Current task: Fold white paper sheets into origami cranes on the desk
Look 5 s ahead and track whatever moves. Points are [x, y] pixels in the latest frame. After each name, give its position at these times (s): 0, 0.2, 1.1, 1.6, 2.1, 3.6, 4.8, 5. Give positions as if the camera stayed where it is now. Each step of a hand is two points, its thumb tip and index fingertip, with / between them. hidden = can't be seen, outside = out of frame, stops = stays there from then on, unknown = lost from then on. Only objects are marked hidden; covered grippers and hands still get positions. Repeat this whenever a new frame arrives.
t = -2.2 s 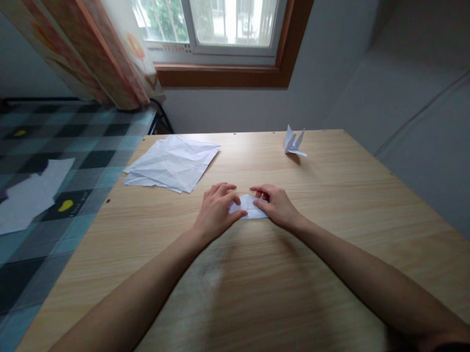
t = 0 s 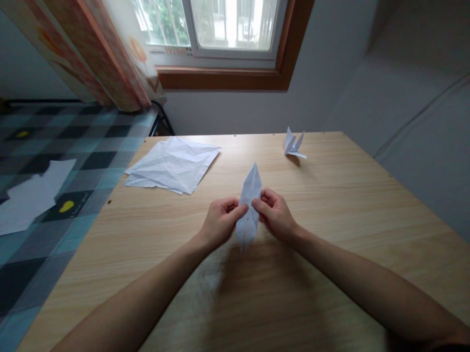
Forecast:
white origami paper crane: [250, 206] [250, 212] [247, 207] [247, 202] [242, 196] [239, 199] [239, 206] [241, 202]
left hand: [249, 206]/[248, 213] [253, 208]/[249, 215] [248, 204]/[239, 202] [246, 203]/[245, 211] [245, 203]/[245, 208] [248, 209]/[245, 207] [246, 203]/[241, 199] [242, 198]/[231, 193]
right hand: [250, 201]/[255, 204] [250, 201]/[258, 207] [247, 206]/[257, 199] [251, 205]/[253, 207] [251, 211]/[243, 205] [257, 206]/[250, 200] [244, 211]/[242, 201] [247, 209]/[248, 194]

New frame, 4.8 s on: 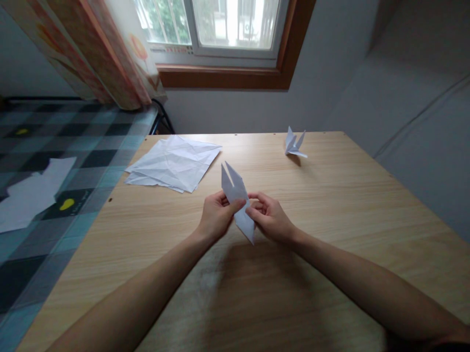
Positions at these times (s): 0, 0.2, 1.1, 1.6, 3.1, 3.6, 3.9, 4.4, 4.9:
white origami paper crane: [240, 204] [242, 200] [253, 201] [250, 199] [247, 205] [250, 205] [249, 207] [250, 209] [254, 213]
left hand: [246, 201]/[242, 198] [243, 197]/[232, 191] [250, 211]/[251, 199] [246, 209]/[251, 196] [249, 206]/[245, 207] [249, 208]/[244, 204] [248, 206]/[238, 207] [246, 203]/[244, 203] [250, 211]/[248, 204]
right hand: [245, 210]/[243, 199] [248, 207]/[249, 193] [257, 198]/[255, 196] [256, 204]/[253, 191] [248, 209]/[251, 205] [252, 204]/[257, 205] [252, 205]/[259, 198] [252, 202]/[257, 202] [256, 194]/[260, 203]

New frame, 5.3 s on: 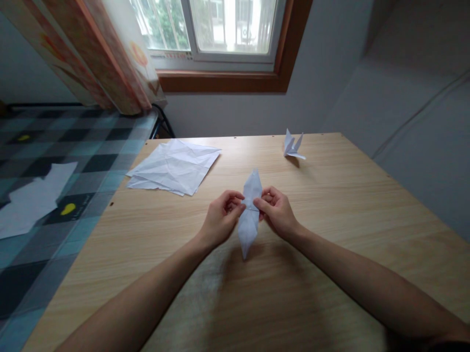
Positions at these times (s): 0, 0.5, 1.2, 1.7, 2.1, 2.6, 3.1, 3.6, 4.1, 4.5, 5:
white origami paper crane: [250, 211] [242, 203] [245, 202] [245, 193] [245, 191] [246, 199] [246, 207] [243, 203] [248, 197] [248, 198] [249, 193]
left hand: [247, 206]/[244, 202] [247, 206]/[247, 207] [245, 209]/[245, 202] [241, 203]/[234, 191] [247, 206]/[242, 209] [246, 204]/[240, 196] [244, 205]/[238, 191] [240, 199]/[229, 192] [253, 213]/[247, 213] [252, 213]/[251, 210] [245, 205]/[241, 204]
right hand: [253, 200]/[260, 201] [250, 211]/[245, 205] [248, 212]/[248, 211] [249, 206]/[249, 211] [251, 206]/[252, 207] [249, 207]/[251, 195] [251, 207]/[251, 193] [248, 214]/[247, 194] [246, 215]/[253, 205] [245, 219]/[250, 209] [249, 209]/[254, 202]

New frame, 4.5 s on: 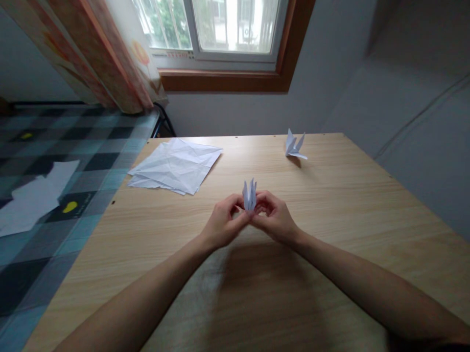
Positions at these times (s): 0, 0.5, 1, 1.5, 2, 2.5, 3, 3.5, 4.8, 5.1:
white origami paper crane: [250, 198] [250, 193] [250, 193] [250, 195] [246, 211] [247, 215] [246, 215] [245, 214] [244, 210] [247, 207]
left hand: [254, 213]/[252, 209] [246, 205]/[243, 203] [244, 203]/[236, 199] [248, 209]/[238, 193] [251, 211]/[246, 205] [253, 214]/[249, 210] [253, 214]/[247, 209] [253, 217]/[249, 209] [250, 211]/[245, 203] [244, 206]/[236, 198]
right hand: [246, 219]/[252, 209] [250, 208]/[256, 201] [251, 206]/[261, 199] [252, 207]/[261, 199] [258, 208]/[262, 195] [257, 212]/[260, 202] [258, 208]/[260, 208] [257, 207]/[258, 208] [253, 206]/[258, 203] [255, 204]/[261, 207]

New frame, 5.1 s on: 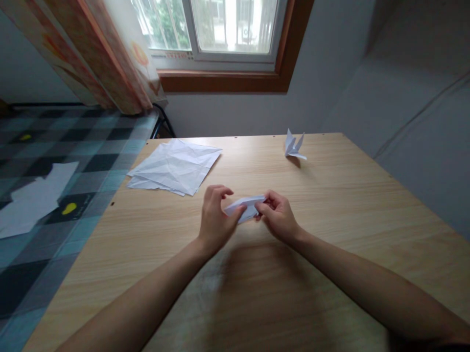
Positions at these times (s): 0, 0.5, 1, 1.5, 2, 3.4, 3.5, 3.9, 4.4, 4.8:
white origami paper crane: [246, 208] [250, 211] [250, 213] [248, 213] [247, 194] [254, 183] [263, 178] [284, 156] stops
left hand: [244, 207]/[236, 199] [258, 227]/[247, 227] [256, 228]/[248, 231] [251, 223]/[246, 230] [224, 193]/[224, 195] [214, 186]/[210, 189] [214, 186]/[210, 189] [216, 186]/[212, 189] [220, 188]/[216, 191] [207, 189]/[196, 177]
right hand: [254, 205]/[260, 207] [253, 225]/[257, 219] [254, 227]/[257, 225] [253, 221]/[258, 227] [271, 195]/[275, 203] [280, 178]/[285, 182] [286, 172]/[290, 177] [297, 164]/[299, 167] [296, 165]/[299, 169] [290, 172]/[296, 176]

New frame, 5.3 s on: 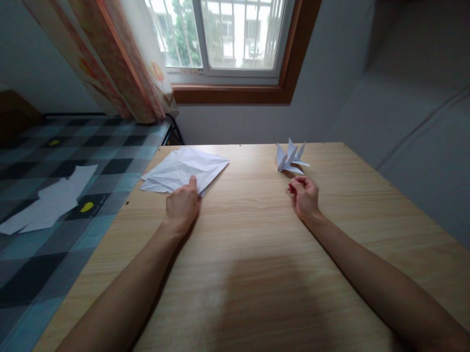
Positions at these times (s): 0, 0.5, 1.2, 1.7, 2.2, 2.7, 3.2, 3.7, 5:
creased white paper sheet: [191, 171] [235, 213] [262, 234] [262, 234] [263, 232] [263, 183] [250, 213] [249, 203] [248, 206]
left hand: [195, 195]/[198, 192] [273, 241]/[268, 239] [251, 242]/[247, 204] [237, 234]/[232, 198] [236, 233]/[231, 197] [231, 216]/[209, 177] [219, 209]/[233, 197] [228, 210]/[217, 215] [232, 212]/[230, 197]
right hand: [290, 180]/[295, 182] [292, 180]/[295, 183] [250, 234]/[249, 201] [276, 221]/[279, 197] [285, 195]/[287, 188] [294, 176]/[296, 175] [278, 232]/[282, 224] [282, 208]/[283, 198] [263, 223]/[265, 199]

